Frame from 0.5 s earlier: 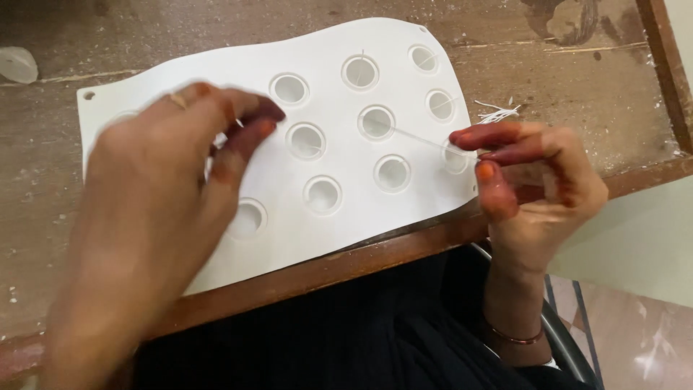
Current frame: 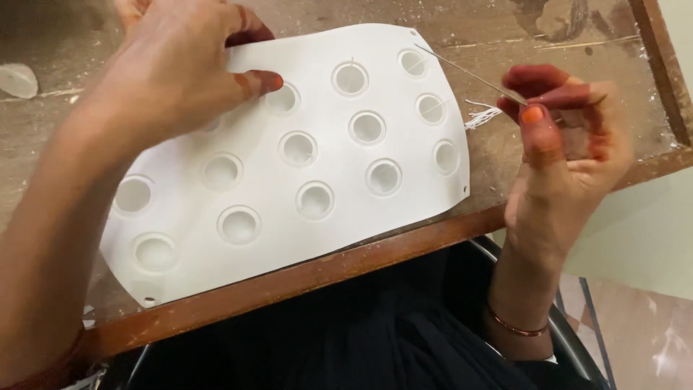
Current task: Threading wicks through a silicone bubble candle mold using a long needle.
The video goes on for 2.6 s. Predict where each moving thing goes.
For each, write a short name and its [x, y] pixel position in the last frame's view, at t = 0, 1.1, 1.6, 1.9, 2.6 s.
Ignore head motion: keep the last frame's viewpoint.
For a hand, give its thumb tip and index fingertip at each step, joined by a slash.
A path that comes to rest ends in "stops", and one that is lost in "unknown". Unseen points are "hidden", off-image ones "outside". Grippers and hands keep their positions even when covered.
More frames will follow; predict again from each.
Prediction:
white silicone bubble candle mold: [290, 157] [277, 218] [264, 224] [263, 231] [260, 248]
long metal needle: [474, 76] hidden [387, 375] [524, 256] [440, 233]
left hand: [276, 86]/[266, 52] [254, 284]/[262, 210] [268, 222]/[277, 191] [314, 240]/[308, 209] [327, 256]/[320, 227]
right hand: [535, 107]/[545, 106] [439, 317]/[468, 322] [429, 370]/[451, 371] [589, 283]/[605, 255] [549, 238]/[549, 225]

